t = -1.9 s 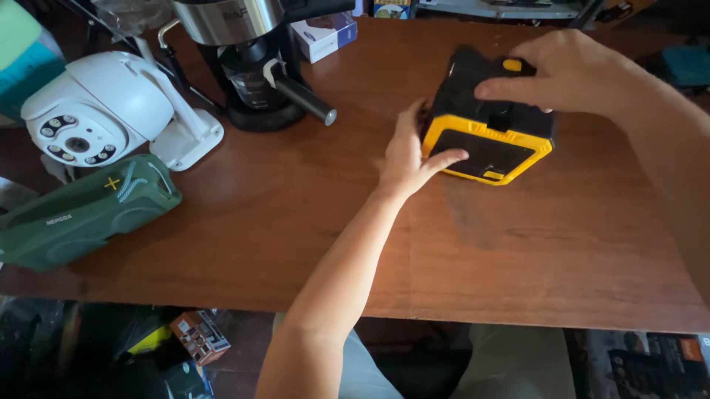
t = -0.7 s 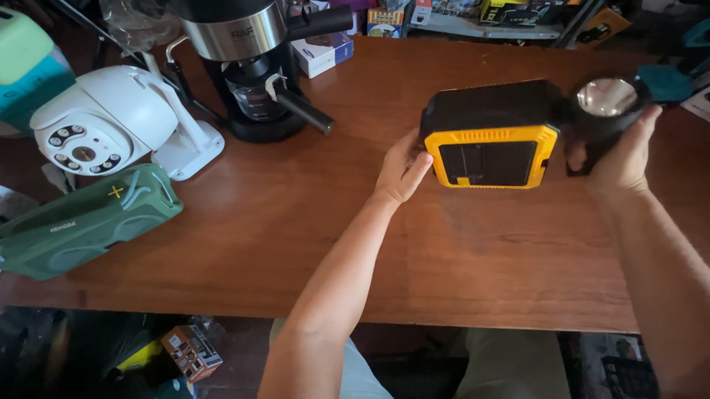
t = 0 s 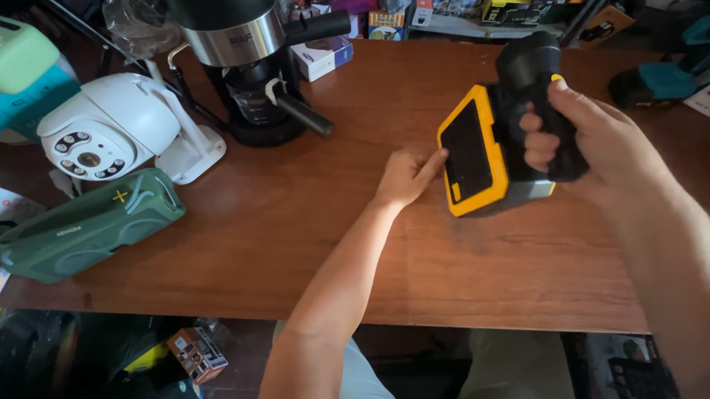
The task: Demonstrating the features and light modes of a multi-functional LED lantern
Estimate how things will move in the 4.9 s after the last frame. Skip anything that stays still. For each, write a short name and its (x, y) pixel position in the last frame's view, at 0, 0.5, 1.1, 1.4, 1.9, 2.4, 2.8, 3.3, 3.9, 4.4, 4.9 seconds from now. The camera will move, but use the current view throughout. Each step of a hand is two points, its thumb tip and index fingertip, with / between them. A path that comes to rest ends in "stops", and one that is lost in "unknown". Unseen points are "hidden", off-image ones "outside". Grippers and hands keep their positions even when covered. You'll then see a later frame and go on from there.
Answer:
black and yellow LED lantern: (505, 133) (496, 136) (503, 137) (499, 132) (465, 128) (486, 121) (467, 110) (458, 111) stops
left hand: (444, 154)/(431, 183) (446, 151)/(427, 177) (440, 151)/(436, 173) (434, 153)/(433, 171) (443, 131)/(440, 112) (520, 101)/(493, 68) (490, 78)/(458, 73) (482, 44)/(455, 86) (487, 44)/(461, 84) (481, 51)/(464, 87) (495, 46)/(471, 84)
right hand: (551, 85)/(532, 107) (530, 88)/(514, 94) (528, 178)/(582, 107) (484, 214)/(534, 115) (475, 190)/(503, 114) (475, 176)/(511, 103) (458, 178)/(502, 106) (473, 157)/(491, 112) stops

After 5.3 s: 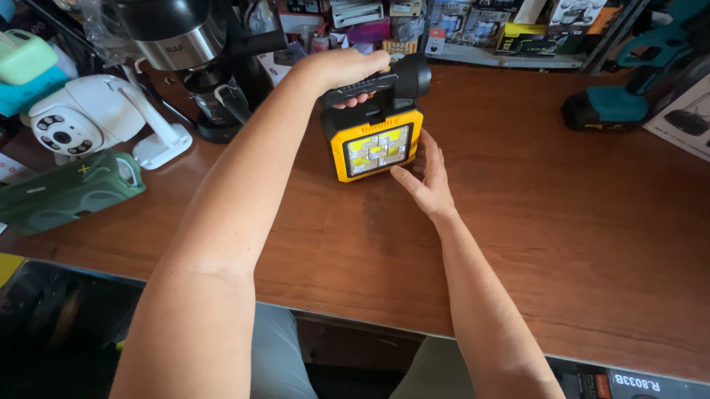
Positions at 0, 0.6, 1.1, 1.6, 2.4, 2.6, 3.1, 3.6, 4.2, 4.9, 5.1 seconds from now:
black and yellow LED lantern: (375, 124) (389, 126) (410, 111) (414, 109) stops
left hand: (387, 64)/(371, 97) (403, 64)/(403, 93) (416, 43)/(426, 62) (417, 34)/(433, 58) stops
right hand: (396, 171)/(419, 129) (400, 167)/(433, 130) (431, 150)/(449, 129) (429, 151)/(447, 129) (428, 151)/(446, 129) (427, 152)/(446, 129) (426, 152)/(446, 129) (422, 149)/(437, 130) (424, 149)/(447, 128) stops

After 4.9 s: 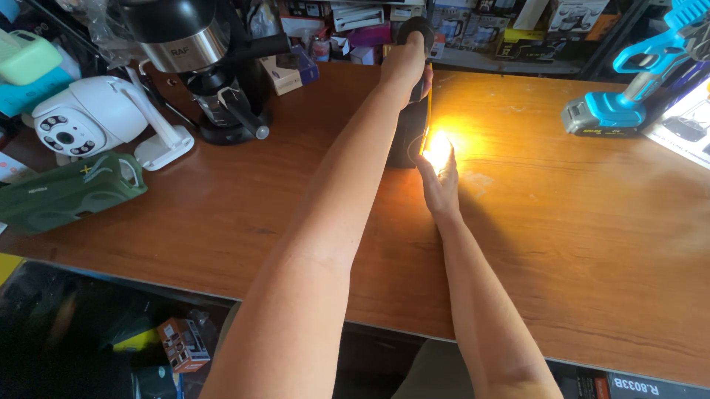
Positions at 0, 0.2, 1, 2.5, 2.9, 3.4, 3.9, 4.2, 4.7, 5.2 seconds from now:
left hand: (414, 40)/(428, 64) (415, 40)/(429, 62) (415, 41)/(428, 60) (417, 42)/(429, 64) (417, 41)/(429, 62) (417, 42)/(430, 62) (418, 43)/(429, 62) (417, 43)/(428, 60) (417, 43)/(428, 61) (441, 34)/(435, 69)

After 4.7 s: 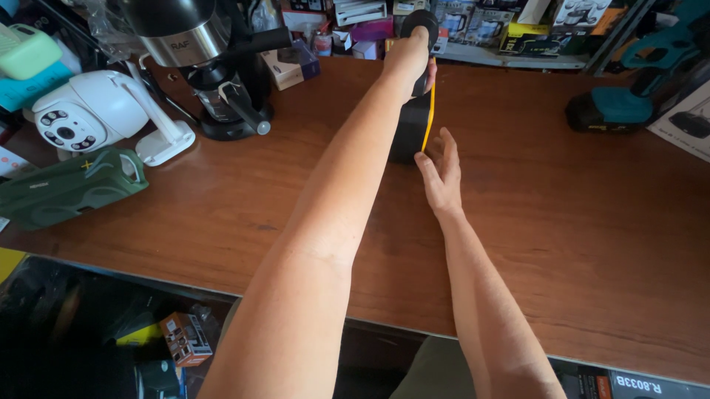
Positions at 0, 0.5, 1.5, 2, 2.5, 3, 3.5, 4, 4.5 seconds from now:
black and yellow LED lantern: (415, 110) (415, 111) (416, 110) (420, 110) (428, 105) (441, 102) (446, 114) (443, 110) (427, 114)
left hand: (420, 37)/(431, 55) (444, 27)/(437, 63) (439, 30)/(435, 72) (447, 53)/(436, 77) (446, 55)/(425, 46) (463, 64)/(444, 44) (473, 87)/(458, 61) (406, 154)/(381, 111) (393, 158)/(374, 119)
right hand: (422, 155)/(443, 129) (422, 156)/(443, 130) (422, 157)/(444, 131) (419, 158)/(442, 131) (420, 158)/(443, 131) (412, 161)/(446, 129) (428, 149)/(491, 136) (429, 146)/(490, 130) (431, 156)/(481, 129)

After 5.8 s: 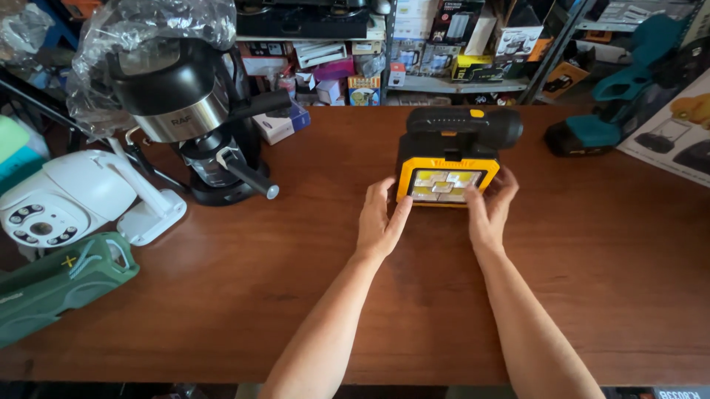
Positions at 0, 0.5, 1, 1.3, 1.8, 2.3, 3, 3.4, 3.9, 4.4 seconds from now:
black and yellow LED lantern: (449, 158) (449, 160) (451, 161) (450, 161) (449, 167) (440, 170) (427, 167) (435, 170) (521, 176) (503, 139)
left hand: (410, 202)/(393, 177) (409, 201)/(396, 169) (416, 201)/(398, 174) (430, 213)/(396, 172) (437, 223)/(391, 178) (412, 207)/(379, 178) (406, 206)/(384, 178) (396, 204)/(383, 183) (397, 205)/(389, 190) (400, 203)/(393, 190)
right hand: (468, 185)/(498, 168) (503, 191)/(500, 171) (497, 188)/(493, 177) (460, 189)/(488, 177) (431, 204)/(494, 163) (431, 206)/(467, 182) (417, 213)/(458, 189) (429, 214)/(468, 188) (517, 221)/(558, 188) (508, 179)/(549, 149)

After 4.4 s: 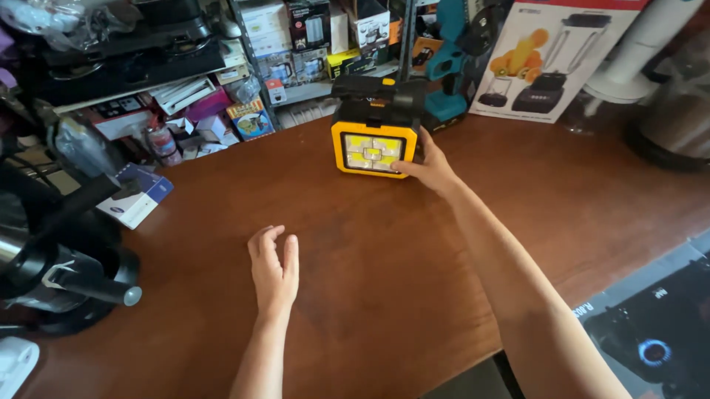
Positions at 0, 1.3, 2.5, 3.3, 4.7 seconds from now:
teal cordless mini chainsaw: (450, 64) (455, 75) (460, 69) (461, 76) (479, 68)
right hand: (391, 170)/(418, 127) (425, 131)/(467, 81) (381, 172)/(420, 130) (420, 122)/(477, 98) (441, 136)/(479, 104)

